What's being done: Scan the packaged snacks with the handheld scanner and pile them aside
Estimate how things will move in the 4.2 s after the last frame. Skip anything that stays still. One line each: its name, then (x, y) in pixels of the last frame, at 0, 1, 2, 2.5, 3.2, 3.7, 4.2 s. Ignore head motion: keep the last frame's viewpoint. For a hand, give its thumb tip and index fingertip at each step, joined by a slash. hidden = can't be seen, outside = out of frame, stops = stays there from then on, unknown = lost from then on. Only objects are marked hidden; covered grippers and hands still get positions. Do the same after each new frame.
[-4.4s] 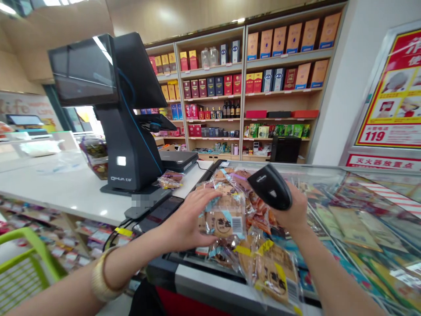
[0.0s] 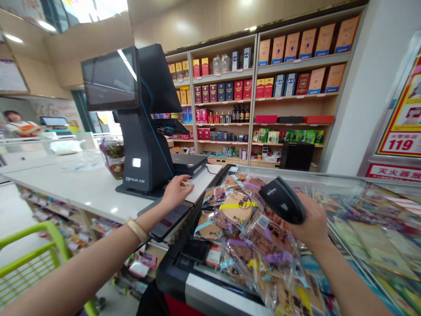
black handheld barcode scanner: (283, 200) (268, 210) (295, 194) (291, 198) (292, 205) (292, 204) (275, 211)
yellow-striped pastry packet: (185, 183) (197, 177) (249, 212) (258, 233) stops
purple-striped pastry packet: hidden hidden (180, 185) (180, 185) (180, 186) (180, 181) (192, 184)
left hand: (193, 185)/(191, 178) (194, 187)/(197, 164) (245, 233)/(248, 190) (235, 218)/(240, 197) (172, 189)/(176, 190) (175, 176)/(175, 180) (185, 167)/(182, 175)
right hand: (282, 207)/(283, 204) (276, 215)/(270, 207) (289, 202)/(291, 199) (288, 206)/(289, 204) (284, 213)/(289, 207) (284, 212)/(291, 206) (282, 216)/(271, 207)

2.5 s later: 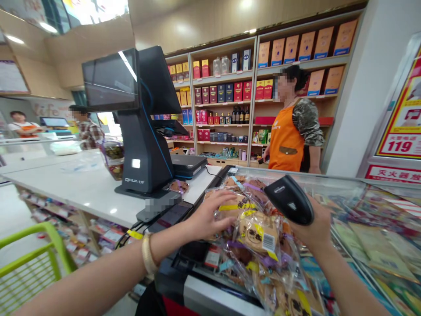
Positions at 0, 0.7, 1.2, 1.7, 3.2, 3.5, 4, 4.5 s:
black handheld barcode scanner: (289, 199) (291, 207) (291, 206) (274, 213) (281, 205) (289, 206) (282, 202) (286, 203)
purple-striped pastry packet: (178, 186) (180, 187) (179, 182) (191, 186) (251, 199) (257, 208) stops
left hand: (233, 220)/(239, 199) (171, 190)/(175, 191) (174, 177)/(174, 181) (184, 168)/(181, 176) (241, 194)/(243, 186) (274, 300)/(270, 227) (278, 289)/(277, 232) (253, 210)/(252, 188)
right hand: (287, 208)/(288, 205) (283, 214)/(288, 209) (283, 214)/(290, 208) (281, 218)/(270, 208) (276, 212)/(279, 205) (280, 213)/(284, 208) (279, 211)/(282, 205) (280, 211)/(282, 202)

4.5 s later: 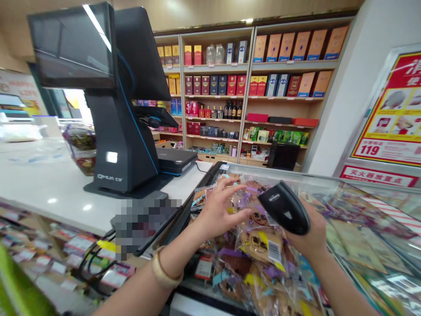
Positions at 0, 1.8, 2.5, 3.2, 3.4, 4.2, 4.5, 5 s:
black handheld barcode scanner: (285, 207) (296, 216) (270, 216) (283, 218) (282, 219) (281, 217) (280, 217) (276, 217)
purple-striped pastry packet: (249, 202) (230, 196) (220, 184) (180, 183) (180, 187) (172, 187) stops
blue-striped pastry packet: (228, 182) (228, 182) (228, 182) (228, 182) (228, 182) (226, 183) (227, 183) (205, 178)
left hand: (252, 216)/(251, 191) (227, 202)/(225, 182) (215, 189)/(207, 169) (185, 184)/(181, 181) (180, 180)/(183, 178) (220, 194)/(220, 180) (217, 194)/(221, 185) (189, 176)/(190, 180)
right hand: (279, 216)/(281, 205) (290, 230)/(297, 214) (275, 221)/(272, 212) (286, 221)/(281, 216) (284, 221)/(279, 215) (282, 220)/(278, 213) (280, 220)/(277, 214) (277, 220)/(275, 213)

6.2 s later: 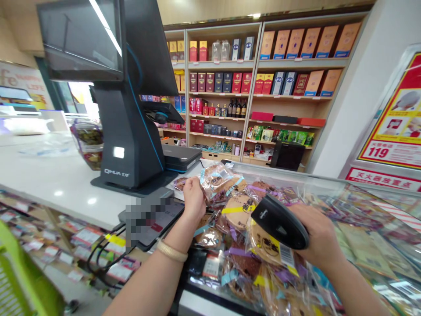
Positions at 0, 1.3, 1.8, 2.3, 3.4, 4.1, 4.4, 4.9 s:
black handheld barcode scanner: (280, 222) (296, 210) (294, 210) (294, 210) (277, 213) (283, 213) stops
blue-striped pastry packet: (216, 178) (182, 180) (182, 180) (182, 180) (182, 180) hidden hidden hidden
purple-striped pastry packet: (261, 190) (261, 190) (261, 190) (243, 192) (231, 179) (182, 180) stops
left hand: (199, 175)/(199, 181) (236, 199)/(234, 192) (242, 207)/(254, 204) (233, 194)/(232, 184) (224, 181)/(220, 187) (187, 184)/(187, 176) (184, 184)/(187, 176) (229, 201)/(229, 183)
right hand: (285, 224)/(279, 217) (292, 216)/(295, 215) (293, 216)/(293, 214) (292, 216)/(294, 212) (279, 220)/(278, 215) (283, 220)/(283, 214) stops

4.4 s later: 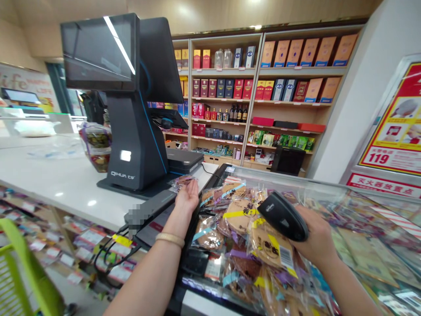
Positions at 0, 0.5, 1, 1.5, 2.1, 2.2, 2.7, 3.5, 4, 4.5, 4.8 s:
blue-striped pastry packet: (232, 190) (232, 190) (232, 189) (218, 172) (247, 187) (247, 187) (198, 171) (178, 178) stops
purple-striped pastry packet: hidden hidden hidden hidden hidden hidden (223, 198) (223, 198) (222, 193) (231, 179) (235, 182)
left hand: (187, 186)/(190, 179) (231, 204)/(231, 187) (229, 199)/(232, 190) (211, 177)/(211, 182) (236, 194)/(232, 193) (236, 194)/(232, 193) (190, 180)/(192, 181) (224, 213)/(228, 187) (217, 195)/(222, 189) (228, 186)/(227, 184) (232, 190)/(231, 185)

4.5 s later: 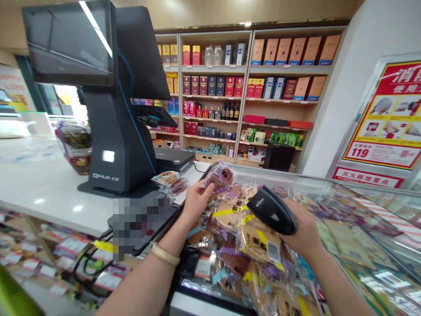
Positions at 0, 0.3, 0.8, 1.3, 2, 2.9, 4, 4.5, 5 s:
purple-striped pastry packet: (220, 177) (224, 180) (201, 171) (173, 178) (171, 178) (171, 178) hidden hidden hidden
blue-striped pastry packet: hidden hidden (205, 197) (205, 197) (210, 197) (218, 184) hidden (169, 174) (169, 174)
yellow-striped pastry packet: (230, 213) (230, 213) (230, 213) (230, 213) (230, 213) (230, 213) (230, 213) (230, 213) (226, 205)
left hand: (217, 185)/(217, 182) (222, 189)/(221, 184) (197, 175)/(197, 177) (177, 183)/(182, 177) (204, 208)/(209, 191) (218, 192)/(220, 189) unknown

